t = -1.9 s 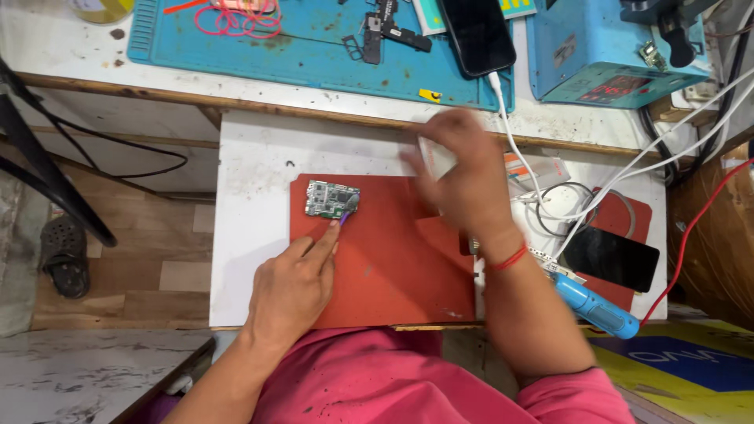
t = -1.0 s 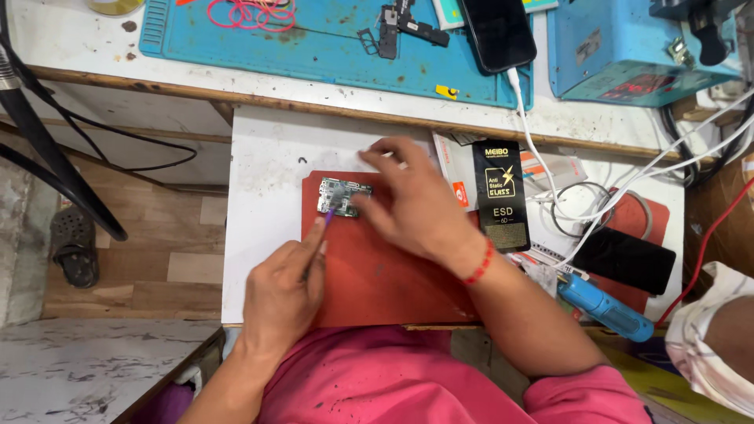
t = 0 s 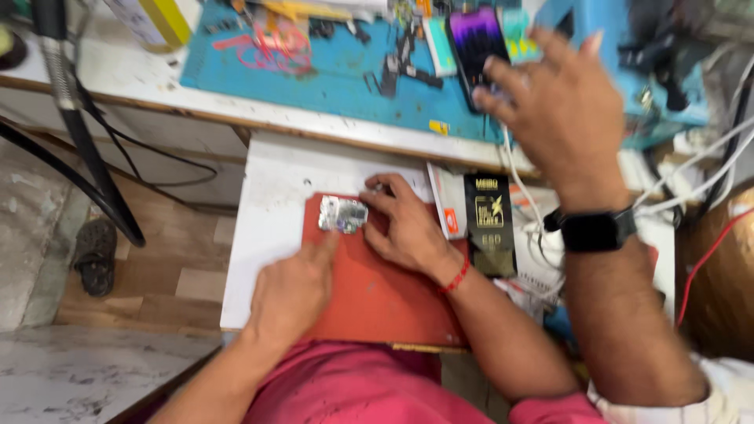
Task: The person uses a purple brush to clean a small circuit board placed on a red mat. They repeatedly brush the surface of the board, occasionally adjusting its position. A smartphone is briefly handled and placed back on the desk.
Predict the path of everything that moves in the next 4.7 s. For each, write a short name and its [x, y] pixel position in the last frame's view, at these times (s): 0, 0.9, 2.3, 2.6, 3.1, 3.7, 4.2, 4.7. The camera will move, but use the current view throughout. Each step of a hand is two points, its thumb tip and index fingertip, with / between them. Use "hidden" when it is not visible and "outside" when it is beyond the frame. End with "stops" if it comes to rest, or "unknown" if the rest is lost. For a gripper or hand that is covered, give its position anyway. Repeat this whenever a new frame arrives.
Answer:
purple brush: [342, 226] [331, 227] [342, 236] [343, 239] [324, 219] [332, 219] [343, 232] [347, 229]

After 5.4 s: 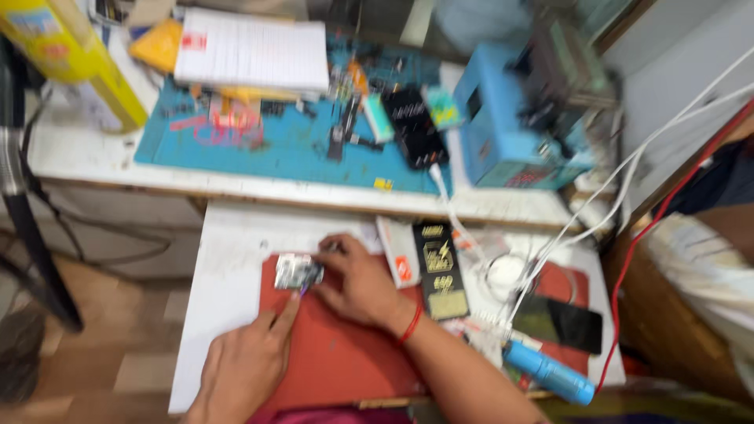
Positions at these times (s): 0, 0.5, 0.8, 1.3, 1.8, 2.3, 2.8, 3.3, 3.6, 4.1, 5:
purple brush: [304, 289] [299, 300] [299, 301] [280, 299] [288, 292] [291, 307] [262, 293] [283, 298] [285, 298] [289, 306] [279, 302]
small circuit board: [298, 272] [298, 279] [298, 280] [296, 283] [295, 280] [300, 294] [293, 278] [285, 284] [283, 287] [280, 291] [282, 285]
left hand: [269, 324]/[282, 289] [270, 331]/[282, 298] [276, 325]/[285, 293] [270, 327]/[277, 297] [272, 328]/[281, 297] [275, 326]/[282, 297] [250, 346]/[256, 314] [266, 320]/[273, 291] [263, 327]/[273, 298] [259, 344]/[268, 308] [255, 336]/[267, 301]
right hand: [315, 292]/[314, 263] [320, 287]/[318, 264] [318, 288]/[318, 262] [318, 292]/[316, 266] [316, 291]/[313, 268] [320, 299]/[315, 269] [312, 283]/[306, 260] [305, 295]/[303, 265] [307, 290]/[303, 266] [306, 286]/[300, 268] [304, 304]/[297, 268]

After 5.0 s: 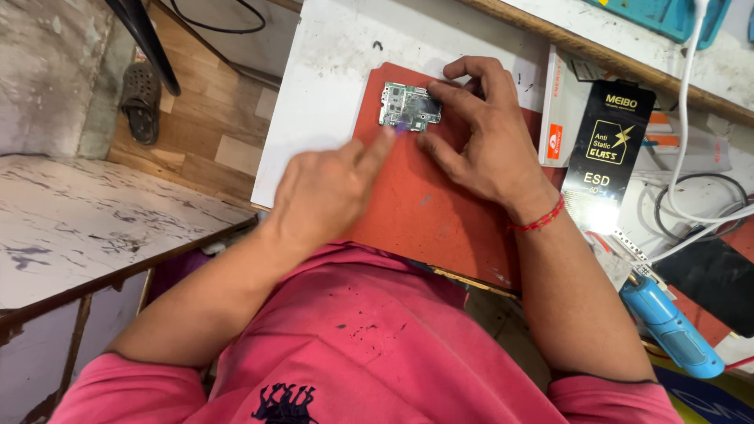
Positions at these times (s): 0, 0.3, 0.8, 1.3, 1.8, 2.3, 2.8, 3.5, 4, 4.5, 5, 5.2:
purple brush: [401, 127] [398, 141] [380, 117] [379, 104] [383, 101] [391, 109] [386, 104] [385, 119] [368, 99] [387, 120] [386, 110] [381, 98]
small circuit board: [410, 107] [410, 109] [409, 107] [412, 109] [412, 107] [414, 106] [413, 106] [410, 108] [426, 97] [423, 107] [421, 110] [414, 108]
left hand: [363, 157]/[387, 120] [350, 165]/[374, 130] [347, 149]/[369, 114] [354, 153]/[377, 120] [357, 148]/[378, 114] [374, 144]/[389, 112] [363, 148]/[382, 116] [356, 153]/[373, 123] [346, 148]/[367, 123] [357, 156]/[375, 125] [353, 148]/[370, 117] [356, 145]/[380, 112]
right hand: [427, 142]/[435, 89] [426, 136]/[435, 89] [426, 136]/[434, 91] [431, 135]/[436, 93] [436, 130]/[442, 96] [440, 127]/[445, 96] [440, 129]/[445, 95] [439, 128]/[444, 98] [453, 128]/[462, 86] [444, 132]/[451, 93] stops

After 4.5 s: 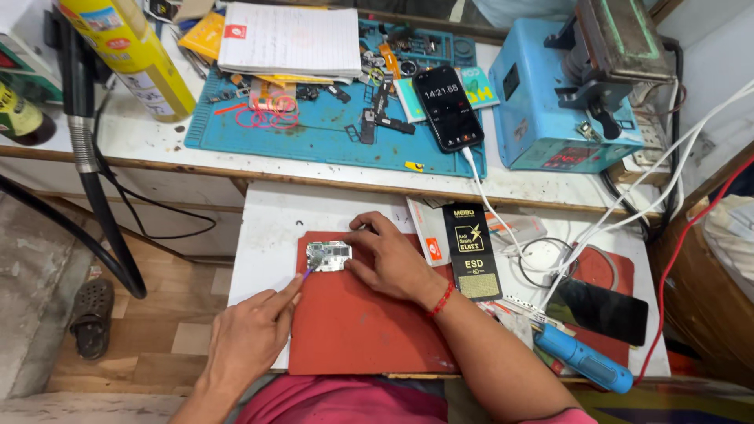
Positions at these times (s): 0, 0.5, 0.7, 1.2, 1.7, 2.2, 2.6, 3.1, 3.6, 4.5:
purple brush: [307, 272] [305, 266] [299, 259] [301, 274] [315, 277] [305, 269] [320, 275] [317, 273] [315, 277] [313, 290]
small circuit board: [329, 256] [327, 258] [323, 259] [322, 269] [324, 270] [319, 269] stops
left hand: [292, 304]/[300, 278] [288, 300]/[295, 274] [289, 297]/[301, 268] [294, 303]/[302, 277] [298, 306]/[312, 280] [289, 308]/[298, 278] [301, 306]/[309, 280] [297, 302]/[308, 277] [296, 309]/[304, 287] [287, 320]/[302, 296]

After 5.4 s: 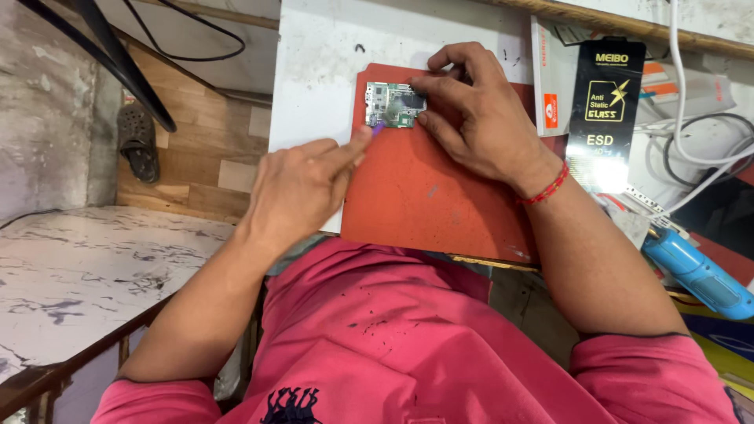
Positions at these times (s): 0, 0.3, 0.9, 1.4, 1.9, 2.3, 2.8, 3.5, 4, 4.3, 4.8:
purple brush: [377, 128] [374, 124] [363, 110] [370, 104] [366, 102] [368, 111] [393, 128] [357, 116] [378, 106] [376, 105] [375, 101]
small circuit board: [395, 105] [390, 99] [388, 104] [396, 106] [406, 111] [404, 111] [402, 109] [406, 111] stops
left hand: [353, 159]/[370, 133] [342, 163]/[360, 132] [345, 143]/[362, 114] [358, 140]/[367, 112] [350, 140]/[358, 110] [350, 150]/[360, 118] [366, 164]/[383, 133] [343, 157]/[353, 129] [363, 146]/[374, 119] stops
right hand: [425, 118]/[418, 84] [421, 119]/[415, 83] [420, 118]/[417, 86] [424, 120]/[420, 85] [432, 131]/[428, 90] [431, 123]/[432, 87] [433, 125]/[437, 88] [433, 126]/[432, 90] [430, 124]/[431, 87] [431, 125]/[433, 89] [440, 120]/[437, 84]

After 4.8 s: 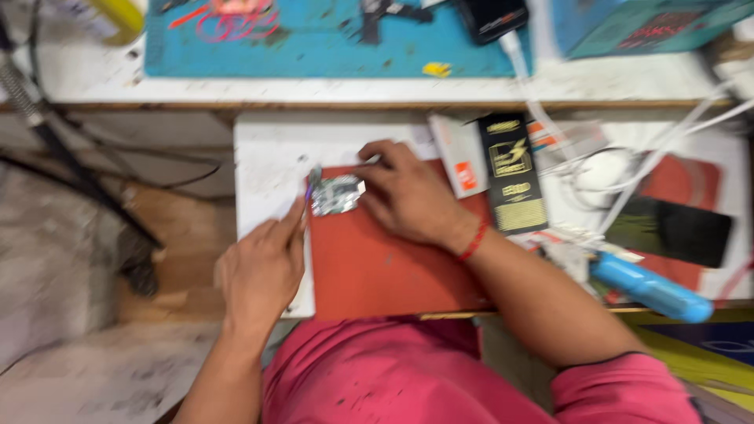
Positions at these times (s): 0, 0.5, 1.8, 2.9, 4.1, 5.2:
small circuit board: [337, 194] [329, 190] [326, 188] [320, 191] [318, 188] [319, 197]
left hand: [305, 232]/[307, 206] [299, 225]/[304, 196] [303, 245]/[303, 216] [298, 247]/[302, 215] [290, 243]/[298, 213] [308, 230]/[310, 201]

